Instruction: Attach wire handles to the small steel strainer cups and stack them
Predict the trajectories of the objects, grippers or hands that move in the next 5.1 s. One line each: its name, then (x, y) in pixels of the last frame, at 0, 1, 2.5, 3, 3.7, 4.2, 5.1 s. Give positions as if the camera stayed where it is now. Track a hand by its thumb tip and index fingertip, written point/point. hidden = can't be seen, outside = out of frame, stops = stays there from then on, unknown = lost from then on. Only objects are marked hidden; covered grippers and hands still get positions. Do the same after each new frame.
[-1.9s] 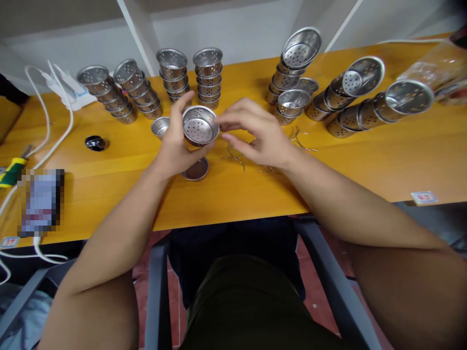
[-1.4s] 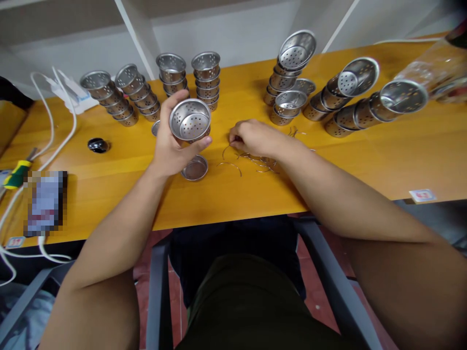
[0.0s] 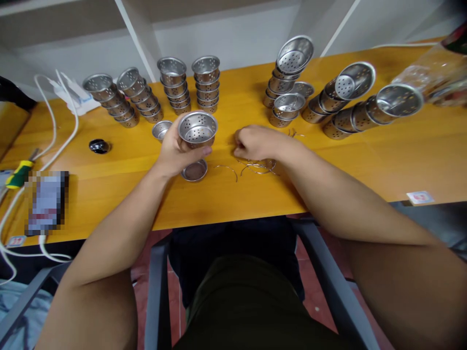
perforated steel strainer cup: (197, 130) (197, 133) (206, 139) (206, 140) (203, 134) (208, 129) (293, 96)
curved wire handle: hidden (239, 121) (215, 142) (214, 147) (207, 137) hidden hidden
left hand: (209, 153)/(200, 114) (205, 160)/(197, 116) (223, 160)/(215, 132) (224, 169)/(214, 129) (219, 158)/(202, 117) (213, 167)/(201, 113) (189, 129)/(170, 104)
right hand: (239, 149)/(240, 150) (236, 109)/(238, 114) (215, 141)/(219, 143) (213, 154)/(219, 145) (221, 143)/(214, 138) (217, 147)/(213, 138) (290, 107)/(292, 103)

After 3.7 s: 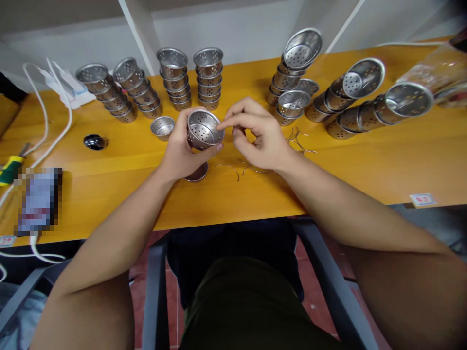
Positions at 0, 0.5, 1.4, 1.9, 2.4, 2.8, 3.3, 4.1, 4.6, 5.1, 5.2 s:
perforated steel strainer cup: (204, 130) (211, 125) (299, 92) stops
perforated steel strainer cup: (163, 127) (163, 127) (163, 127) (172, 114) (203, 121) (200, 118) (192, 117) (189, 125) (210, 131) (204, 130) (203, 128)
curved wire handle: hidden hidden hidden hidden hidden hidden (253, 133) (244, 114) (222, 122) (227, 117) (227, 118)
left hand: (221, 156)/(203, 112) (214, 165)/(203, 108) (189, 125)/(170, 99) (183, 134)/(158, 101) (210, 146)/(195, 104) (211, 145)/(191, 100) (211, 146)/(192, 103) (213, 144)/(192, 110) (226, 163)/(208, 115) (224, 163)/(203, 115) (223, 162)/(201, 114)
right hand: (224, 140)/(216, 135) (219, 144)/(215, 136) (294, 104)/(296, 100) (278, 139)/(270, 138) (273, 140)/(271, 144) (262, 142)/(262, 139) (255, 133)/(254, 134) (235, 107)/(243, 114) (212, 118)/(224, 124) (224, 115)/(231, 123) (221, 117)/(230, 124)

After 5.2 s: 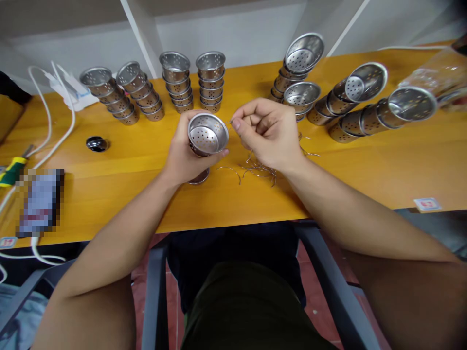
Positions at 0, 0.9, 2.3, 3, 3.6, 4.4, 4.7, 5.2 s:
perforated steel strainer cup: (207, 134) (216, 138) (217, 142) (218, 138) (217, 136) (222, 143) (215, 142) (214, 140)
curved wire handle: (229, 122) (228, 121) (223, 142) (221, 145) (239, 115) (227, 134) (225, 146) (220, 152)
left hand: (225, 165)/(204, 117) (229, 164)/(215, 122) (228, 174)/(223, 130) (229, 167)/(222, 119) (226, 171)/(214, 119) (238, 173)/(228, 127) (232, 170)/(224, 130) (232, 173)/(222, 126)
right hand: (224, 121)/(232, 128) (225, 122)/(232, 126) (217, 143)/(228, 140) (229, 156)/(221, 154) (231, 124)/(234, 128) (215, 130)/(227, 130) (220, 147)/(229, 143) (218, 162)/(229, 150)

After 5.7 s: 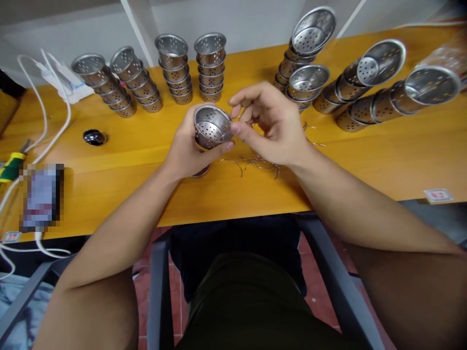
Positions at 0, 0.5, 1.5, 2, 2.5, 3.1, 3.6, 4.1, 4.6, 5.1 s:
perforated steel strainer cup: (212, 127) (212, 123) (315, 69) stops
perforated steel strainer cup: (201, 172) (201, 172) (195, 162) (207, 132) (209, 128) (211, 128) (211, 128) (211, 126) (205, 127) (195, 122)
curved wire handle: hidden hidden hidden hidden (257, 131) (249, 126) (249, 130) (254, 127) (239, 120) (239, 115)
left hand: (231, 155)/(216, 110) (229, 148)/(214, 102) (200, 181)/(203, 140) (206, 160)/(205, 115) (215, 155)/(206, 112) (216, 154)/(205, 113) (217, 153)/(206, 114) (219, 152)/(205, 115) (218, 154)/(205, 118) (215, 147)/(199, 106)
right hand: (222, 135)/(224, 120) (222, 152)/(211, 139) (311, 61)/(315, 47) unknown

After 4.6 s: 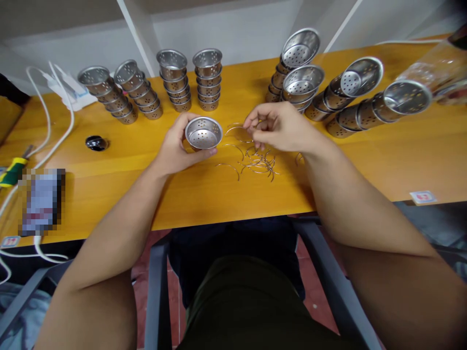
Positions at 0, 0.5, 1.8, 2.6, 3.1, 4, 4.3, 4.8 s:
perforated steel strainer cup: (204, 134) (196, 129) (216, 135) (217, 137) (211, 139) (212, 135) (209, 133) (224, 110)
curved wire handle: (235, 127) (235, 123) (224, 121) (217, 138) (222, 142) (220, 129) hidden hidden
left hand: (215, 159)/(203, 125) (213, 152)/(198, 114) (226, 162)/(218, 121) (235, 164)/(219, 124) (226, 162)/(219, 131) (224, 155)/(213, 123) (221, 153)/(210, 119) (218, 147)/(199, 111)
right hand: (239, 141)/(245, 130) (231, 134)/(234, 129) (220, 126)/(221, 128) (221, 131)/(217, 129) (222, 150)/(224, 139) (219, 136)/(221, 127) (218, 151)/(214, 140) (227, 133)/(221, 125)

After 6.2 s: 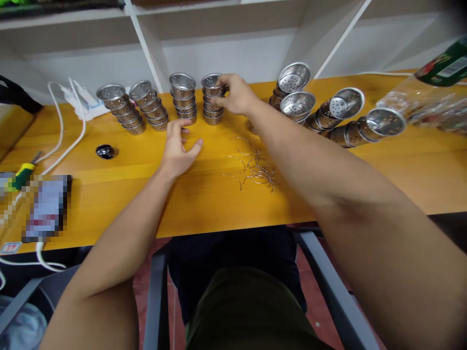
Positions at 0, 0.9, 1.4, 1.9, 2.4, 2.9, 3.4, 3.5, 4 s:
stack of steel strainer cups: (213, 111) (200, 139) (180, 125) (202, 136) (210, 147) (208, 143) (189, 130) (190, 130) (180, 131)
short stack of steel strainer cups: (212, 86) (212, 113) (217, 134) stops
perforated steel strainer cup: hidden hidden (180, 119) (207, 132) (219, 143) (234, 128) (208, 158) (208, 158) (213, 155)
left hand: (198, 144)/(190, 123) (217, 152)/(201, 129) (197, 139)/(177, 121) (216, 154)/(197, 122) (223, 170)/(206, 144) (221, 162)/(209, 134) (203, 151)/(187, 115) (203, 151)/(187, 116) (194, 142)/(179, 124)
right hand: (202, 106)/(214, 96) (215, 134)/(214, 124) (210, 149)/(214, 140) (210, 146)/(212, 113) (205, 163)/(203, 134) (218, 149)/(216, 121) (201, 169)/(196, 152) (203, 168)/(195, 150) (230, 139)/(223, 140)

